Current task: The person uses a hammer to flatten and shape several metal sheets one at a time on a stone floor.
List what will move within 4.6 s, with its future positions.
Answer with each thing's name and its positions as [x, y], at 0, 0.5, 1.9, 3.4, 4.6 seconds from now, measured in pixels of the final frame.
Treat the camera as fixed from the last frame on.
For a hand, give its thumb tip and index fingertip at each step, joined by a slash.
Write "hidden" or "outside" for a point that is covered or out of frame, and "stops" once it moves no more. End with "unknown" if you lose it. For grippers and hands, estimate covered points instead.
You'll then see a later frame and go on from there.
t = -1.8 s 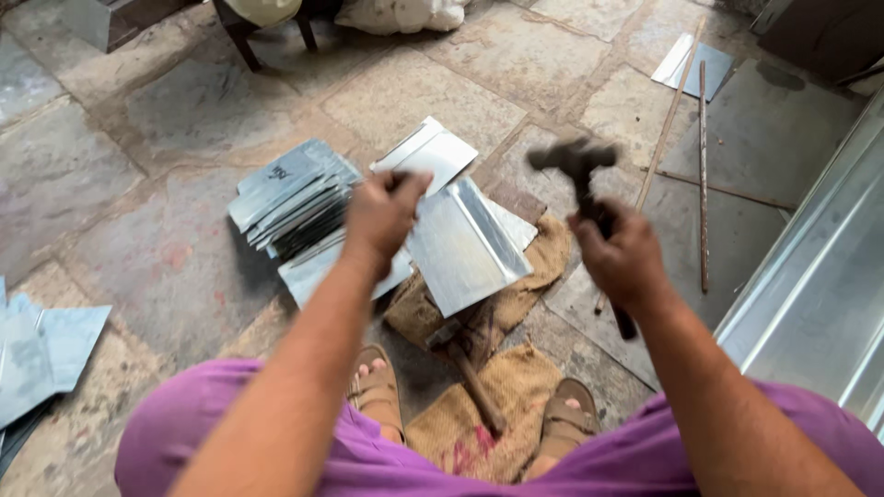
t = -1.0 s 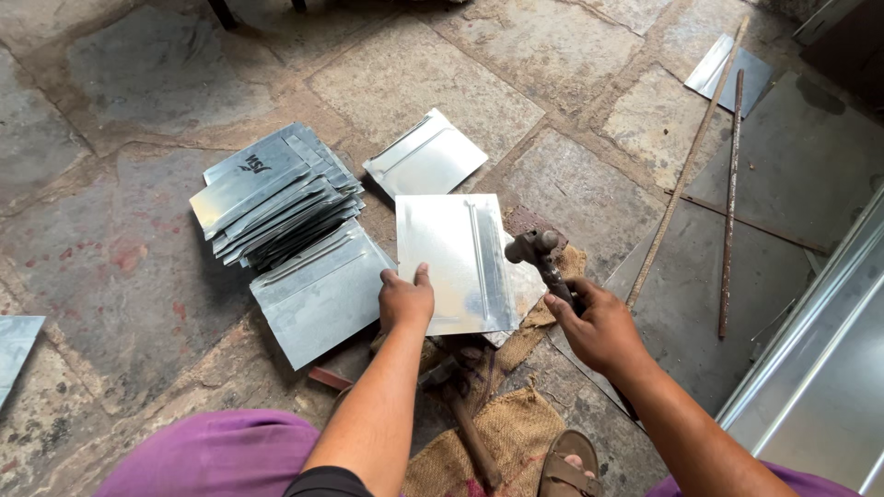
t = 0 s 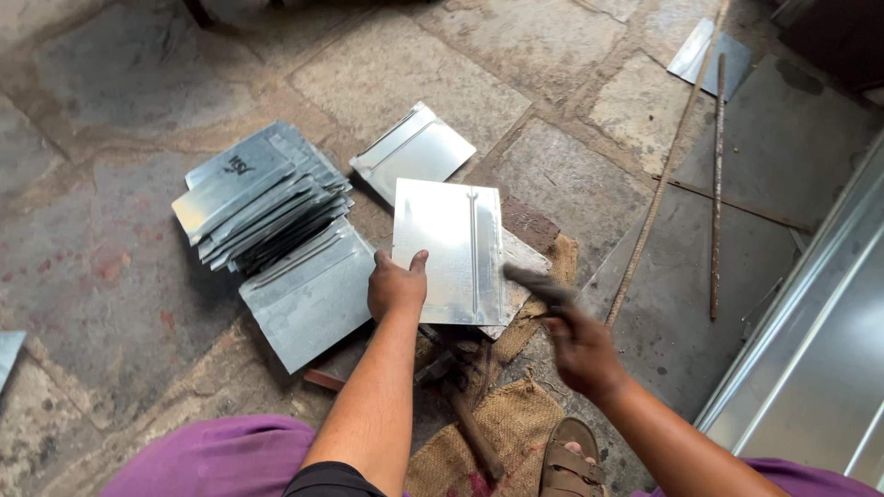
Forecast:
ball-peen hammer: [552, 300] [542, 303] [588, 273] [593, 230] [554, 262]
ribbed galvanized metal sheet: [447, 251] [449, 255] [447, 272] [442, 285] [441, 284]
left hand: [425, 255]/[386, 260] [427, 257]/[388, 263] [422, 273]/[387, 277] [414, 285]/[379, 286] [415, 286]/[379, 285]
right hand: [542, 315]/[540, 316] [538, 314]/[538, 313] [586, 297]/[565, 292] [587, 269]/[571, 279] [549, 282]/[540, 303]

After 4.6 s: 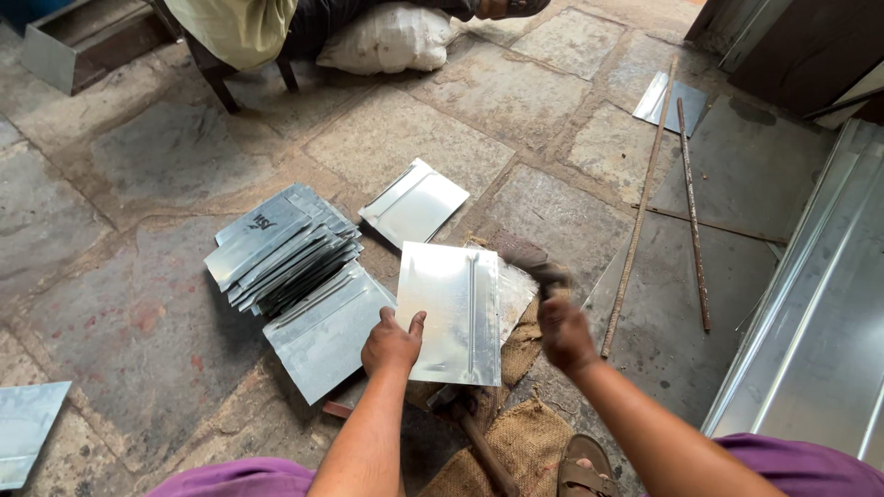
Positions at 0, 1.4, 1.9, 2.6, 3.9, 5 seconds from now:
ball-peen hammer: [548, 280] [538, 247] [533, 248] [541, 270] [513, 262] [616, 234]
ribbed galvanized metal sheet: [449, 313] [448, 325] [449, 327] [449, 328] [449, 332] [459, 304]
left hand: [425, 315]/[391, 318] [422, 331]/[391, 335] [423, 333]/[389, 333] [423, 336]/[389, 335] [423, 344]/[392, 344] [434, 308]/[410, 318]
right hand: [546, 298]/[542, 321] [548, 269]/[541, 294] [541, 271]/[537, 294] [540, 284]/[538, 298] [521, 288]/[526, 300] [601, 268]/[592, 284]

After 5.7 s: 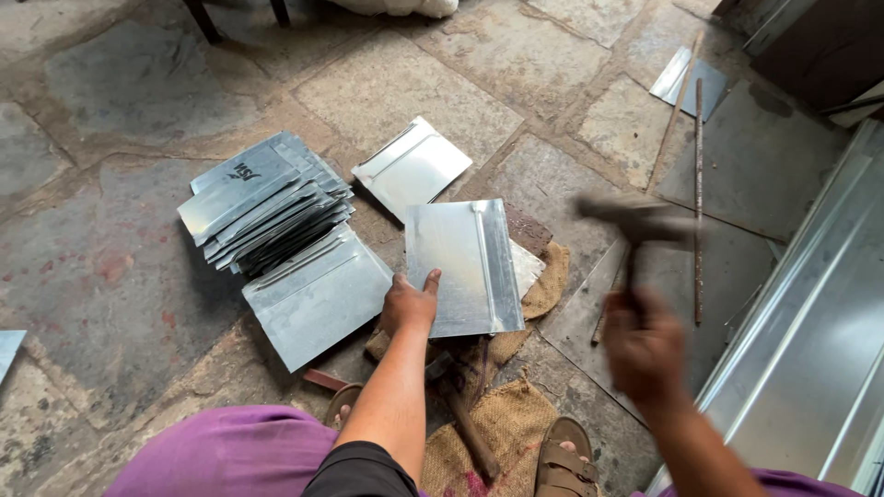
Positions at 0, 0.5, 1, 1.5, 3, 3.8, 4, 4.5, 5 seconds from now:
ball-peen hammer: [634, 260] [529, 310] [530, 322] [529, 315] [623, 262] [513, 297] [569, 232] [540, 244] [523, 262]
right hand: [612, 299]/[602, 309] [537, 344]/[543, 355] [544, 348]/[549, 366] [531, 340]/[536, 356] [615, 311]/[587, 307] [536, 314]/[534, 326] [577, 280]/[565, 302] [552, 286]/[543, 303] [540, 299]/[537, 311]

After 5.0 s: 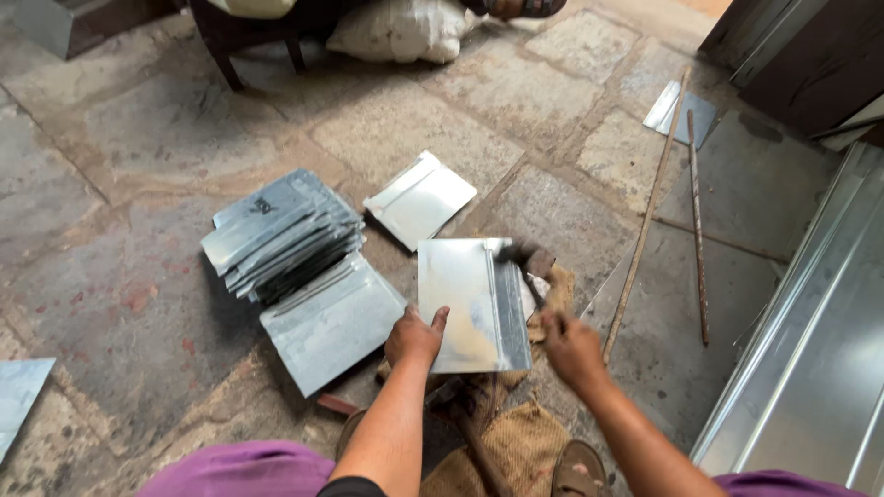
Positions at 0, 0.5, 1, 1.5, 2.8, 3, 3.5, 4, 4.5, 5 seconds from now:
ball-peen hammer: [530, 282] [523, 292] [519, 300] [560, 289] [521, 283] [560, 232] [538, 242] [527, 262] [685, 258] [743, 324]
ribbed galvanized metal sheet: [471, 305] [472, 309] [471, 316] [468, 320] [466, 329] [467, 330] [467, 332] [462, 329] [515, 240] [482, 296]
left hand: [449, 309]/[417, 314] [447, 313]/[416, 315] [446, 321]/[414, 321] [443, 326]/[412, 324] [441, 336]/[407, 334] [442, 336]/[407, 336] [442, 339]/[408, 337] [432, 333]/[421, 337] [478, 256]/[471, 259] [417, 293]/[405, 288]
right hand: [547, 317]/[545, 330] [536, 321]/[540, 339] [534, 323]/[536, 340] [554, 315]/[546, 324] [532, 311]/[534, 328] [557, 280]/[555, 293] [542, 287]/[539, 300] [535, 293]/[531, 315] [652, 255]/[639, 273] [703, 284]/[683, 311]

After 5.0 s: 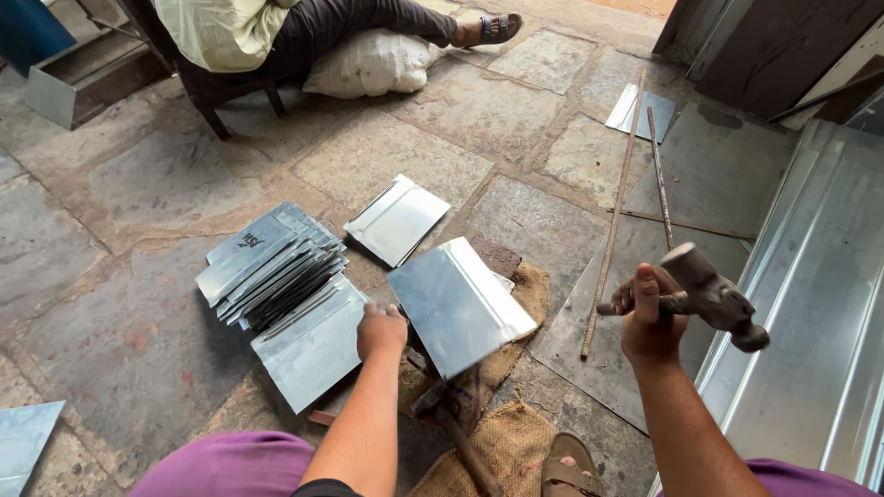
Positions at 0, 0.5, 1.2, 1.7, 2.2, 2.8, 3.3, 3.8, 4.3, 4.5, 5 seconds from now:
ball-peen hammer: [687, 302] [619, 259] [516, 290] [510, 291] [504, 307] [502, 301] [497, 322] [498, 329] [520, 313] [521, 279] [493, 311]
ribbed galvanized metal sheet: [460, 305] [429, 289] [432, 285] [432, 282] [431, 288] [436, 287] [438, 294] [436, 291] [442, 293] stops
left hand: [395, 308]/[385, 305] [407, 296]/[381, 317] [418, 291]/[390, 315] [418, 292]/[390, 316] [416, 292]/[388, 315] [418, 297]/[390, 319] [420, 298]/[394, 320] stops
right hand: [645, 268]/[635, 297] [602, 288]/[588, 304] [520, 316]/[519, 321] [513, 325]/[515, 334] [511, 335]/[515, 337] [513, 332]/[513, 333] [511, 350]/[513, 352] [514, 345]/[516, 343] [515, 335]/[517, 338] [525, 314]/[525, 320] [512, 347]/[513, 350]

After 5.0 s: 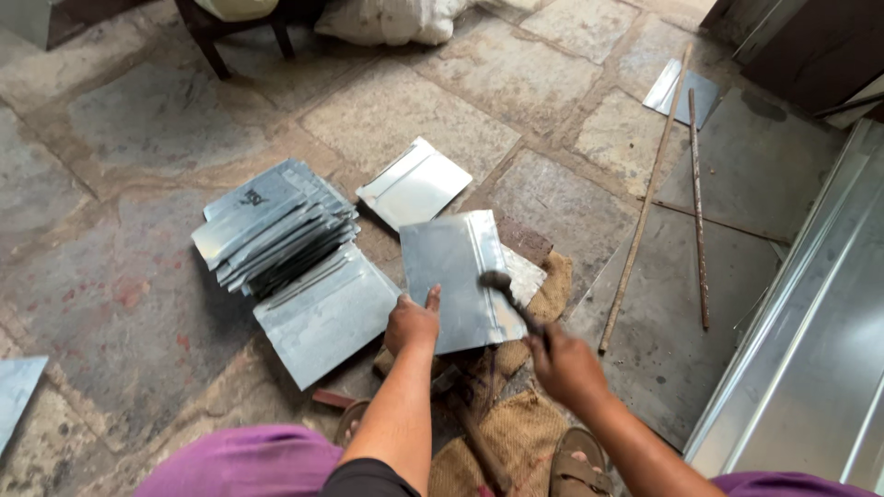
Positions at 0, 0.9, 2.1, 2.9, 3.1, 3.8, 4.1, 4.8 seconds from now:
ball-peen hammer: [515, 305] [662, 321] [637, 312] [528, 297] [648, 231] [697, 318] [516, 271] [635, 236]
ribbed galvanized metal sheet: [460, 282] [464, 287] [464, 291] [463, 295] [464, 295] [467, 301] stops
left hand: [439, 287]/[410, 305] [442, 293]/[412, 312] [438, 297]/[410, 313] [435, 297]/[410, 310] [437, 301]/[411, 314] [438, 302]/[413, 318] stops
right hand: [533, 345]/[533, 347] [601, 323]/[601, 317] [579, 312]/[577, 314] [537, 329]/[536, 333] [611, 281]/[601, 288] [609, 311]/[600, 311] [533, 310]/[533, 316] [597, 275]/[593, 284]

